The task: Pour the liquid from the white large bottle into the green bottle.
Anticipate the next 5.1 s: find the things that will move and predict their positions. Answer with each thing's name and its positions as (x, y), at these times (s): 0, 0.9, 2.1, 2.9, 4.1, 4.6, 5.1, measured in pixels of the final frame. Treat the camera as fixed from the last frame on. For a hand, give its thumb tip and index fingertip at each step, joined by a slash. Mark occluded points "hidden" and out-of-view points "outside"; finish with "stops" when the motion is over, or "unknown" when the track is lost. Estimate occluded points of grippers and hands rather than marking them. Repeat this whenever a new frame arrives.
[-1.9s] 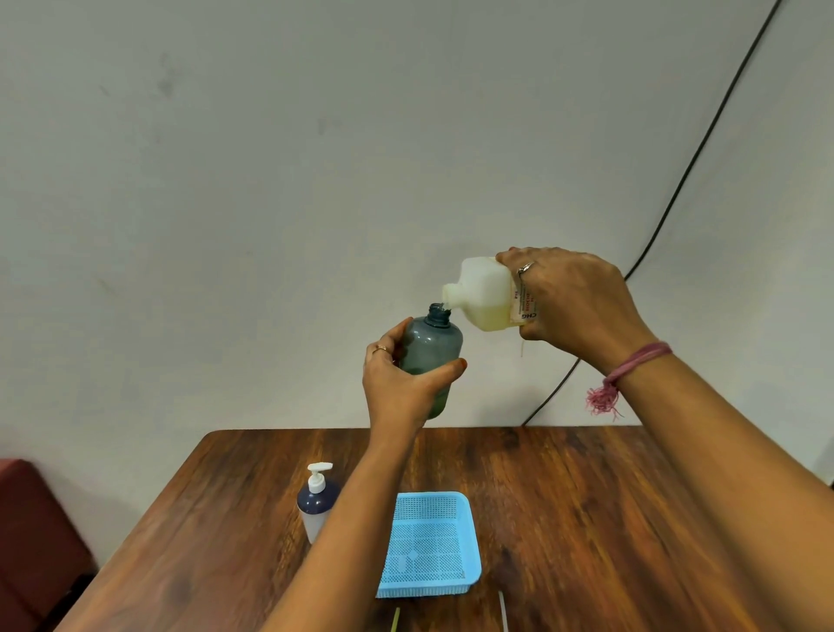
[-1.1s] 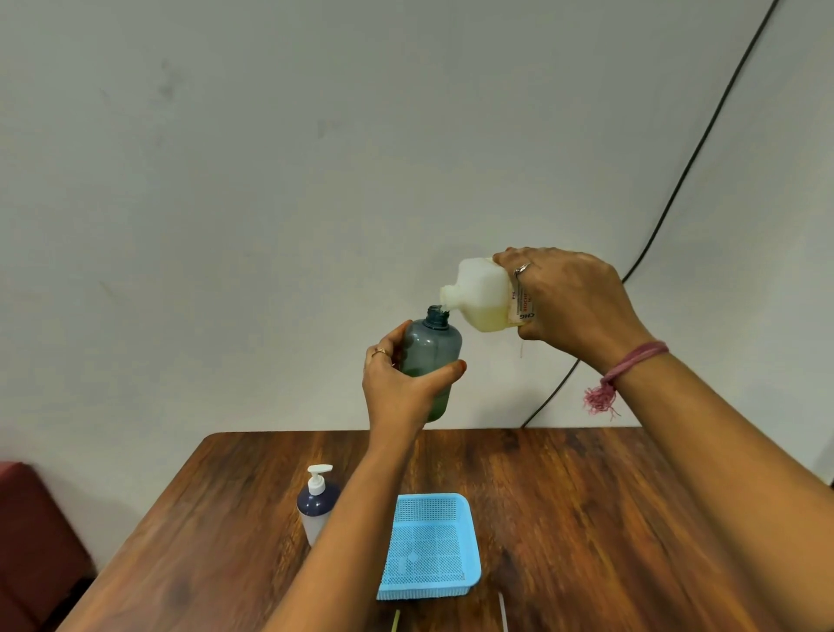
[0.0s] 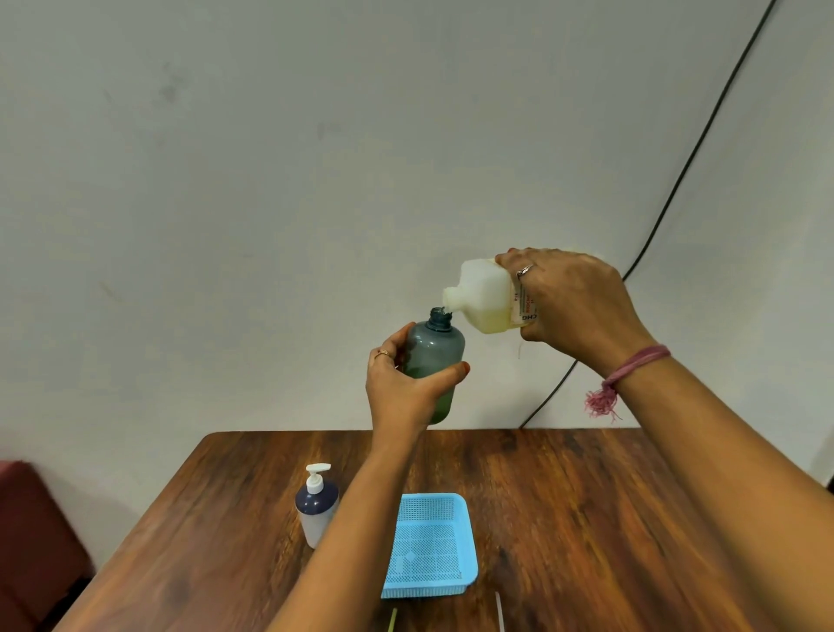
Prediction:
translucent green bottle: (433, 365) (430, 365) (431, 365) (432, 364) (385, 407) (320, 541) outside
large square white bottle: (512, 296) (509, 292) (509, 292) (511, 292) (484, 358) (447, 517) outside
left hand: (466, 368)/(412, 324) (464, 367)/(410, 324) (465, 366)/(410, 323) (467, 366)/(413, 323) (416, 415)/(368, 372) (343, 565)/(312, 511) outside/(327, 616)
right hand: (535, 337)/(514, 266) (534, 332)/(510, 263) (531, 332)/(512, 261) (534, 336)/(514, 264) (464, 394)/(487, 342) (412, 535)/(459, 502) outside/(478, 622)

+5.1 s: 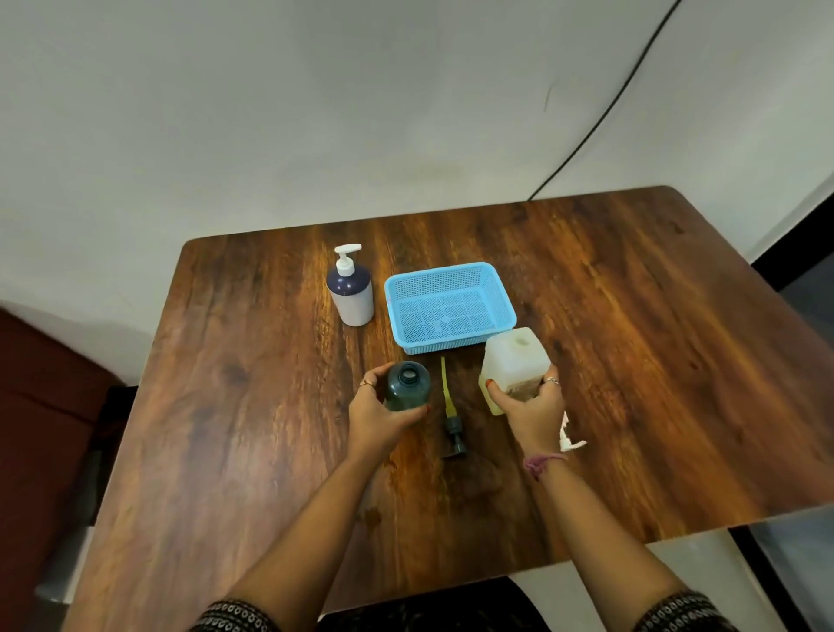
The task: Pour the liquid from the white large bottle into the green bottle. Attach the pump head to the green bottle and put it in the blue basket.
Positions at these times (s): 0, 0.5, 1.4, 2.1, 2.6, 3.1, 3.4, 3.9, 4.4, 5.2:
translucent green bottle: (407, 387) (401, 400) (411, 408) (431, 322) (492, 229) (534, 183) (561, 170) (575, 158) (579, 166) (569, 188)
large square white bottle: (513, 369) (515, 384) (526, 397) stops
dark green pump head with yellow tube: (452, 418) (452, 418) (456, 421) (518, 270) (641, 8) (642, 41) (640, 58) (652, 57) (670, 53) (643, 93)
left hand: (427, 410)/(397, 369) (420, 424)/(390, 382) (430, 434)/(399, 399) (455, 350)/(416, 313) (519, 253)/(472, 214) (565, 210)/(505, 167) (593, 197)/(532, 151) (610, 181)/(542, 133) (612, 194)/(549, 145) (601, 216)/(537, 171)
right hand: (489, 384)/(531, 355) (487, 418)/(537, 396) (467, 455)/(442, 430) (512, 270)/(506, 252) outside outside (642, 30)/(615, 9) (640, 38)/(621, 25) (625, 84)/(639, 52) (586, 124)/(596, 84)

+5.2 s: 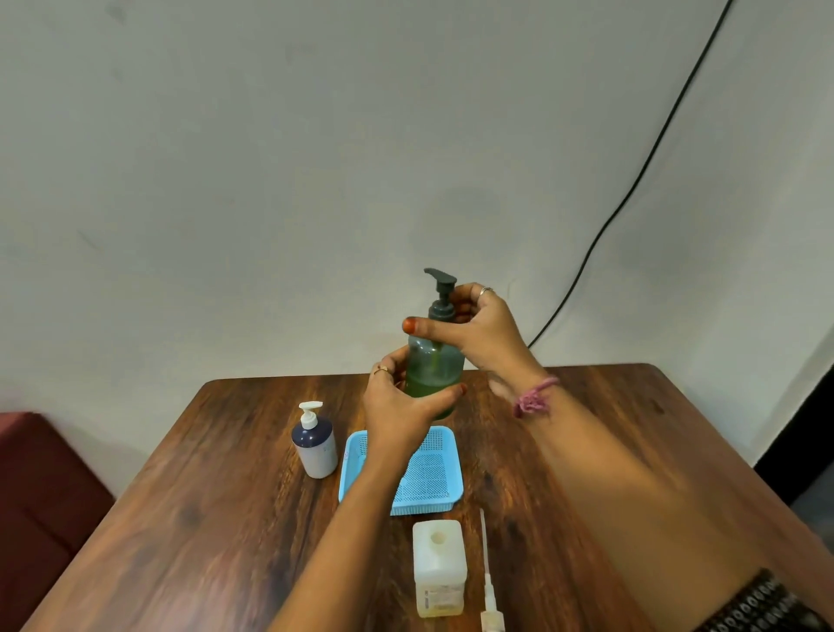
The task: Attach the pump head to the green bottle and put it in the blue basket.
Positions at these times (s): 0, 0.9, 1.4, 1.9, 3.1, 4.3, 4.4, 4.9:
translucent green bottle: (435, 364) (436, 371) (432, 370) (433, 376) (396, 397) (375, 464) (375, 466) (375, 472)
dark green pump head with yellow tube: (442, 308) (441, 317) (438, 317) (435, 320) (396, 353) (364, 436) (364, 438) (353, 437)
left hand: (459, 388)/(413, 348) (460, 390)/(417, 353) (459, 391)/(413, 354) (455, 397)/(419, 361) (399, 434)/(384, 385) (295, 503)/(300, 486) (294, 505)/(299, 488) (290, 508)/(295, 492)
right hand: (406, 325)/(435, 295) (415, 335)/(437, 299) (418, 328)/(436, 311) (423, 336)/(428, 304) (371, 414)/(391, 368) (347, 476)/(380, 443) (347, 480)/(380, 445) (356, 472)/(380, 452)

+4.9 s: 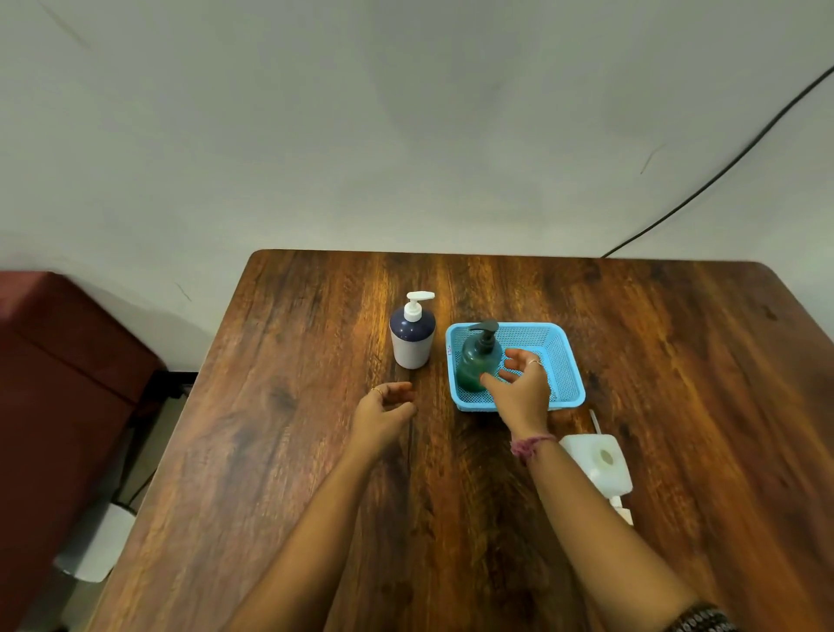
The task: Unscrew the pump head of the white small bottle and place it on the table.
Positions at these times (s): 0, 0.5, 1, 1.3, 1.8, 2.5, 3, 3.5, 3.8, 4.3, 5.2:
small white bottle with navy top: (413, 339) (410, 334) (410, 341) (408, 361) (452, 371) (570, 284) (617, 261) (660, 241) (669, 239) (648, 241) (629, 262)
white pump head with clear tube: (413, 309) (411, 310) (411, 315) (409, 329) (471, 323) (630, 203) (683, 146) (754, 116) (776, 109) (727, 108) (699, 136)
left hand: (411, 407)/(409, 389) (429, 351)/(386, 318) (433, 347)/(393, 316) (435, 367)/(390, 333) (489, 387)/(435, 334) (659, 291)/(570, 234) (738, 257)/(617, 195) (820, 235)/(660, 166) outside/(685, 162) (817, 230)/(653, 161) (773, 255)/(634, 188)
right hand: (481, 374)/(505, 353) (463, 399)/(484, 380) (468, 418)/(483, 400) (472, 411)/(486, 394) (507, 362)/(516, 343) (628, 213)/(644, 190) (697, 163)/(689, 124) (774, 123)/(768, 85) (800, 118)/(803, 66) (785, 116)/(789, 43) (788, 124)/(811, 23)

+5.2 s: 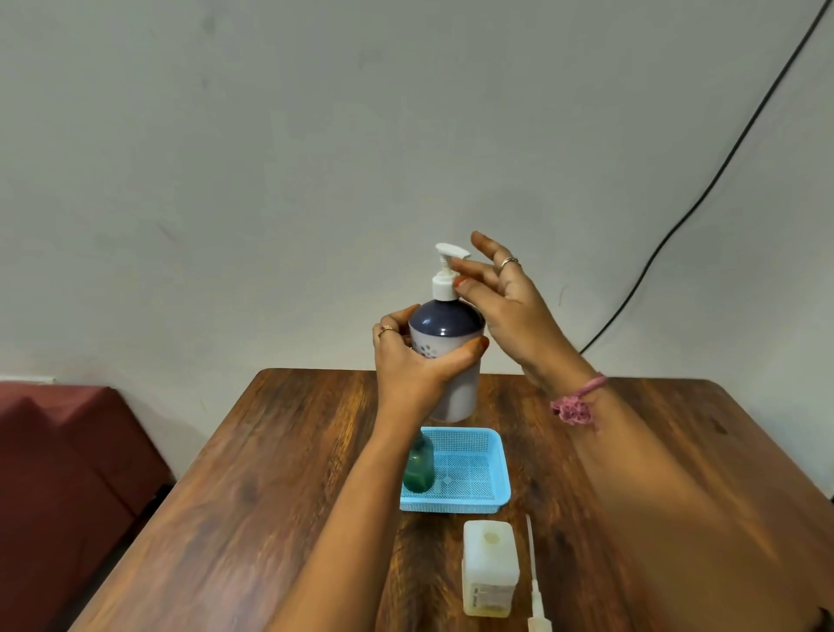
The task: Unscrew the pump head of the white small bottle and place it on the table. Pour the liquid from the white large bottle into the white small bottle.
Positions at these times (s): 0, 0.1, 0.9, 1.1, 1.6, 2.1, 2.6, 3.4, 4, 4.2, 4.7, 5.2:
small white bottle with navy top: (447, 357) (446, 358) (411, 376) (398, 382) (374, 411) (368, 414) (345, 434) (352, 520) (372, 535) (374, 536) (376, 532) (371, 528)
white pump head with clear tube: (446, 283) (449, 280) (437, 259) (435, 251) (423, 259) (415, 279) (425, 366) (423, 597) (431, 612) (432, 610) (429, 625) (429, 625)
left hand: (485, 344)/(421, 310) (484, 344)/(422, 311) (446, 368)/(386, 331) (432, 380)/(376, 340) (402, 420)/(357, 377) (394, 425)/(351, 380) (369, 449)/(333, 405) (363, 550)/(343, 492) (382, 572)/(363, 513) (385, 570)/(364, 511) (385, 564)/(367, 507) (381, 560)/(363, 501)
right hand: (454, 277)/(468, 234) (431, 284)/(460, 239) (428, 261)/(463, 228) (428, 252)/(463, 221) (415, 259)/(450, 231) (407, 279)/(441, 253) (416, 370)/(463, 344) (421, 590)/(437, 595) (423, 605)/(441, 609) (421, 605)/(443, 608) (462, 599)/(529, 602) (451, 561)/(496, 571)

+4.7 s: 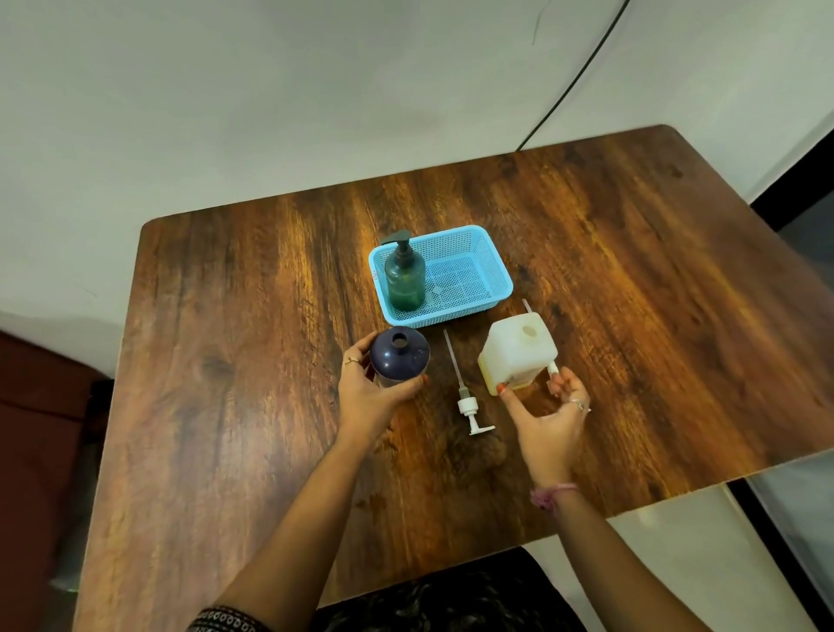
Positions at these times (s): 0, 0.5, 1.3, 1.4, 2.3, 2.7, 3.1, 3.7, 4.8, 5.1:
large square white bottle: (516, 353) (518, 353) (582, 143) (599, 88) outside outside outside outside outside outside
small white bottle with navy top: (399, 358) (394, 357) (445, 178) (457, 135) outside outside outside outside outside outside
left hand: (421, 384)/(378, 338) (417, 382)/(373, 334) (484, 171)/(405, 114) (501, 123)/(413, 65) outside outside outside outside outside outside
right hand: (503, 387)/(560, 369) (489, 361)/(526, 355) (566, 156)/(619, 118) (580, 105)/(639, 61) outside outside outside outside outside outside

